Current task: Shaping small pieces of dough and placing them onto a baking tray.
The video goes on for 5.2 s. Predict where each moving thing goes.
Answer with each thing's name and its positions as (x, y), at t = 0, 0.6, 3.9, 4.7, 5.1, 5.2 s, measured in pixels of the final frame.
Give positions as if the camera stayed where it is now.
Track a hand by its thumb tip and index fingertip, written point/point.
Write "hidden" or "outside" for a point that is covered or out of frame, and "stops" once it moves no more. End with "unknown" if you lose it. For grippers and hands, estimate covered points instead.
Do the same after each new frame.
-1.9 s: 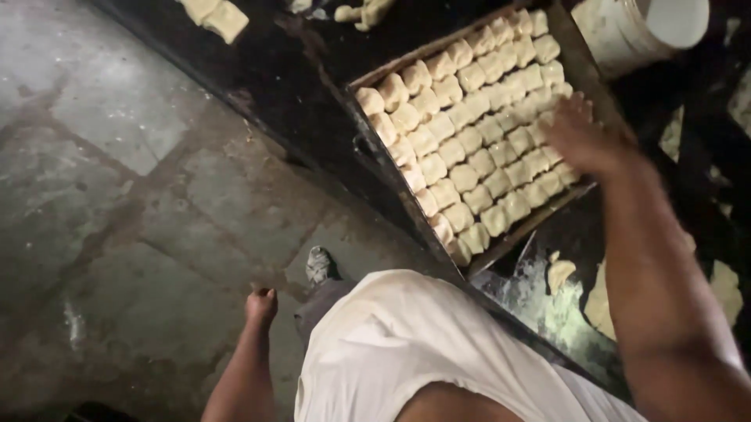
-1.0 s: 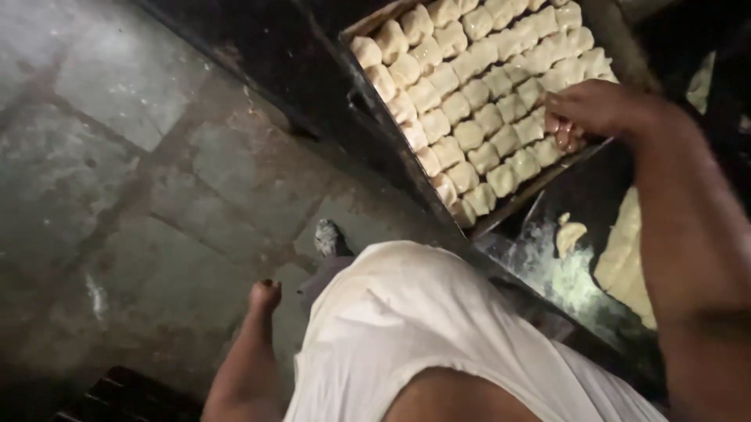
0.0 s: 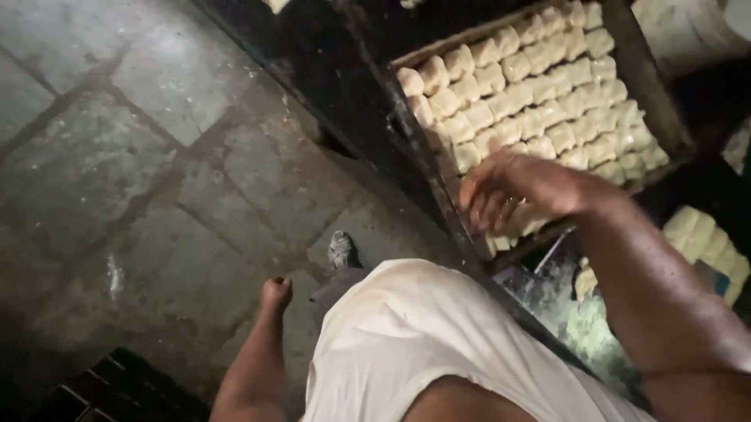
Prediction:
dough scraper with blue handle: hidden hidden (695, 308) (667, 309) (651, 322) (664, 324)
left hand: (289, 279)/(283, 281) (289, 273)/(290, 277) (277, 282)/(265, 280) (321, 256)/(318, 253) (340, 257)/(332, 253) (342, 264)/(335, 258)
right hand: (481, 141)/(465, 212) (503, 3)/(491, 21) outside (630, 294)/(665, 295) (670, 328)/(670, 325) (678, 318)/(683, 313)

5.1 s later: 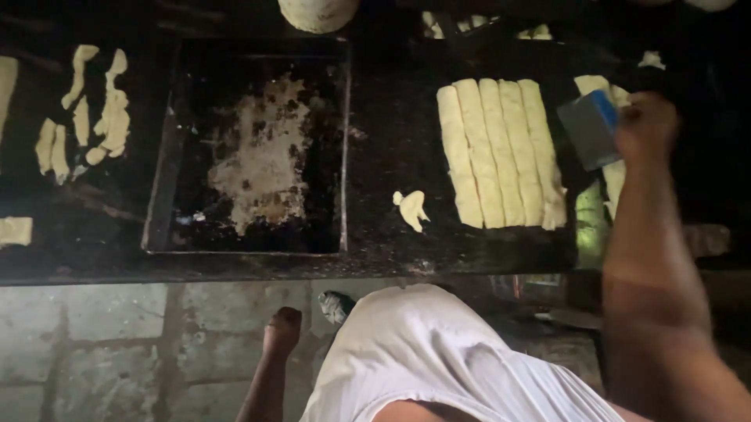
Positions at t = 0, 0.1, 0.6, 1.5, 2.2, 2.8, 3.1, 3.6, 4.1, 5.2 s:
worn black baking tray: (252, 147) (252, 147) (252, 147) (252, 147) (252, 147) (252, 147) (252, 147) (252, 147) (252, 147) (288, 183)
small dough piece: (663, 261) (663, 261) (663, 261) (615, 245) (425, 251) (423, 269) (423, 256) (379, 253) (361, 243) (386, 229)
left hand: (298, 312)/(295, 312) (302, 316)/(298, 315) (358, 324)/(356, 317) (393, 283)/(394, 271) (428, 236)/(436, 239) (436, 256)/(422, 259) (437, 266)/(429, 235) (404, 239)/(408, 223) (374, 230)/(347, 188) (325, 288)/(303, 283)
right hand: (627, 110)/(626, 106) (602, 106)/(606, 95) (452, 175)/(452, 137) (616, 238)/(623, 226) (448, 242)/(443, 225) (448, 245)/(434, 226) (436, 235)/(449, 222) (426, 250)/(429, 259) (400, 203)/(398, 197) (426, 196)/(424, 183)

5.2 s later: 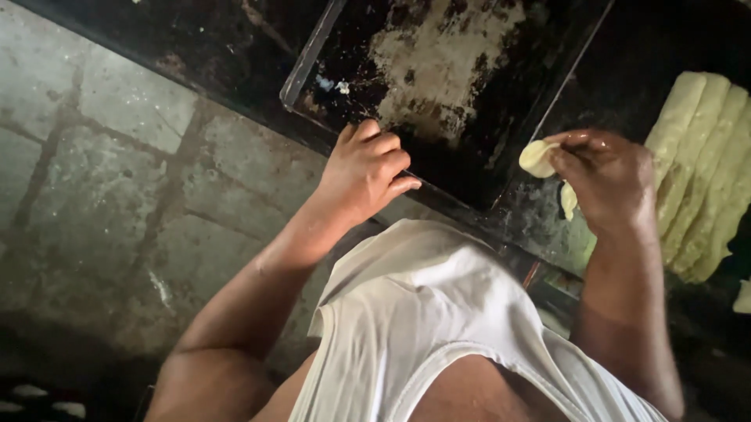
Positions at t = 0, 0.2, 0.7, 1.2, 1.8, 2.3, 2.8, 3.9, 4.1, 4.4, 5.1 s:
worn black baking tray: (446, 64) (445, 65) (413, 53) stops
small dough piece: (539, 158) (542, 165) (447, 164) stops
small dough piece: hidden hidden hidden hidden (697, 315) (535, 200) (548, 197) (517, 178) (511, 168) (500, 172) (482, 140)
left hand: (416, 189)/(400, 173) (419, 192)/(408, 167) (443, 152)/(441, 152) (428, 169)/(420, 169) (510, 167)/(520, 146) (547, 196)/(557, 195) (558, 211)/(545, 199) (519, 196)/(525, 170) (512, 187)/(519, 167) (496, 181)/(493, 153) (470, 139)/(490, 117)
right hand: (558, 154)/(561, 141) (559, 161)/(559, 146) (495, 170)/(490, 159) (591, 226)/(589, 221) (705, 330)/(722, 324) (552, 228)/(578, 197) (570, 200)/(569, 183) (525, 200)/(545, 190) (530, 207)/(536, 196) (515, 181)/(511, 154) (566, 134)/(570, 117)

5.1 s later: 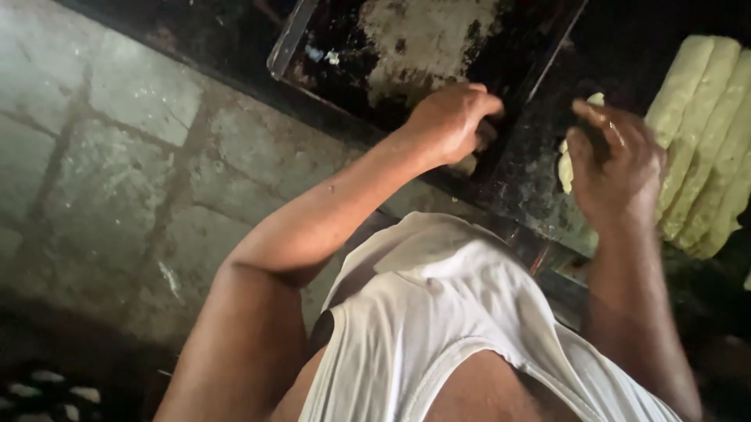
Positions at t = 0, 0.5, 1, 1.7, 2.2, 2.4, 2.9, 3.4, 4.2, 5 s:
worn black baking tray: (428, 47) (428, 47) (428, 47) (428, 50) (463, 93) (479, 76) (466, 63) (464, 78) (410, 75) (471, 68)
small dough piece: (483, 132) (473, 145) (483, 177) stops
left hand: (471, 132)/(492, 110) (482, 130)/(486, 124) (345, 109)/(342, 89) (349, 134)/(334, 95) (331, 100)/(334, 62) (364, 105)/(355, 74) (363, 110)/(356, 72) (368, 111)/(358, 75) (377, 116)/(361, 81) (381, 107)/(368, 74)
right hand: (570, 129)/(575, 111) (609, 189)/(608, 182) (466, 23)/(496, 19) (425, 169)/(415, 152) (547, 182)/(537, 168) (494, 174)/(472, 158) (421, 147)/(405, 131) (524, 130)/(533, 84) (416, 26)/outside (561, 90)/(613, 50)

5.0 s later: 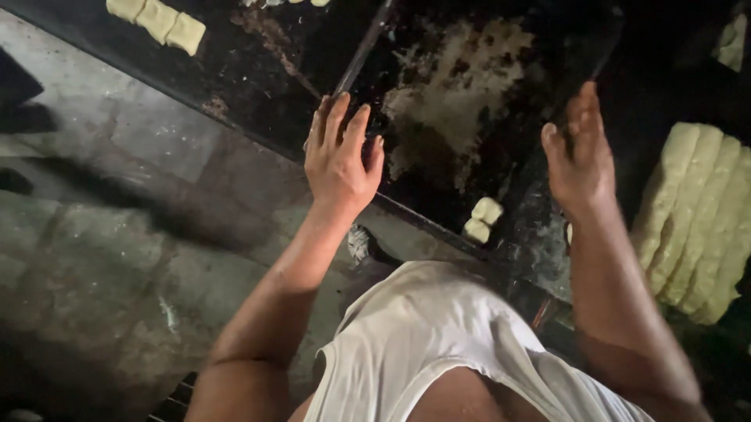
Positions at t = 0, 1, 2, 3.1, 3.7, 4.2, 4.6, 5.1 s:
worn black baking tray: (469, 105) (459, 112) (416, 90) stops
small dough piece: hidden hidden hidden (568, 274) (529, 230) (548, 225) (533, 213) (498, 191)
tiny dough scrap: (606, 167) (606, 167) (606, 167) (606, 167) (606, 167) (606, 167) (606, 167) (546, 156)
left hand: (380, 138)/(368, 108) (378, 136)/(370, 109) (432, 189)/(415, 165) (556, 271)/(553, 243) (514, 217)/(525, 209) (543, 233)/(536, 219) (530, 226)/(537, 210) (496, 197)/(502, 177)
right hand: (549, 123)/(594, 88) (534, 203)/(534, 167) (631, 293)/(627, 288) (576, 283)/(579, 255) (523, 248)/(536, 234) (547, 227)/(555, 212) (514, 252)/(545, 222) (542, 156)/(547, 149)

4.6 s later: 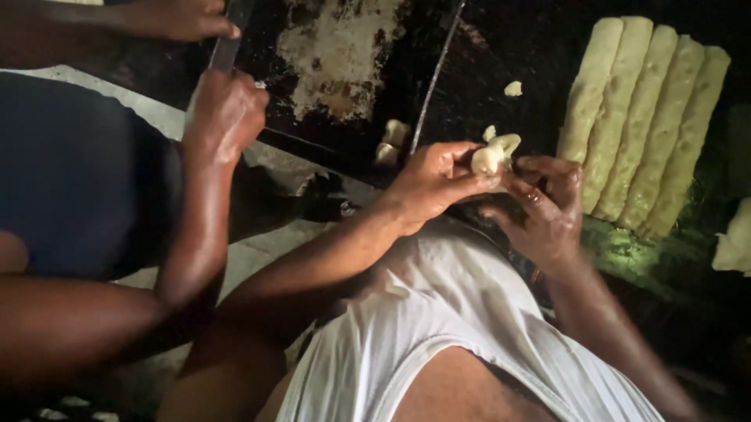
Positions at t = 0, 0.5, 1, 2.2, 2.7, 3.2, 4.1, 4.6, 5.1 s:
small dough piece: (487, 162) (453, 145) (456, 145) (406, 120) (415, 129) (392, 122) (345, 107) stops
long dough strip: (690, 141) (690, 141) (690, 141) (690, 141) (690, 141) (675, 179) (679, 265) (716, 255) (707, 249)
tiny dough scrap: (513, 89) (510, 100) (509, 116) stops
left hand: (492, 177)/(501, 160) (459, 153)/(464, 132) (462, 143)/(469, 134) (396, 110)/(396, 89) (419, 116)/(422, 109) (471, 132)/(470, 106) (578, 253)/(580, 234) (613, 251)/(598, 245) (594, 239)/(577, 241)
right hand: (478, 207)/(504, 171) (515, 103)/(520, 94) (525, 126)/(529, 118) (467, 89)/(453, 95) (570, 175)/(564, 172) (714, 95)/(720, 78) (745, 308)/outside (665, 280)/(683, 265) (633, 270)/(653, 245)

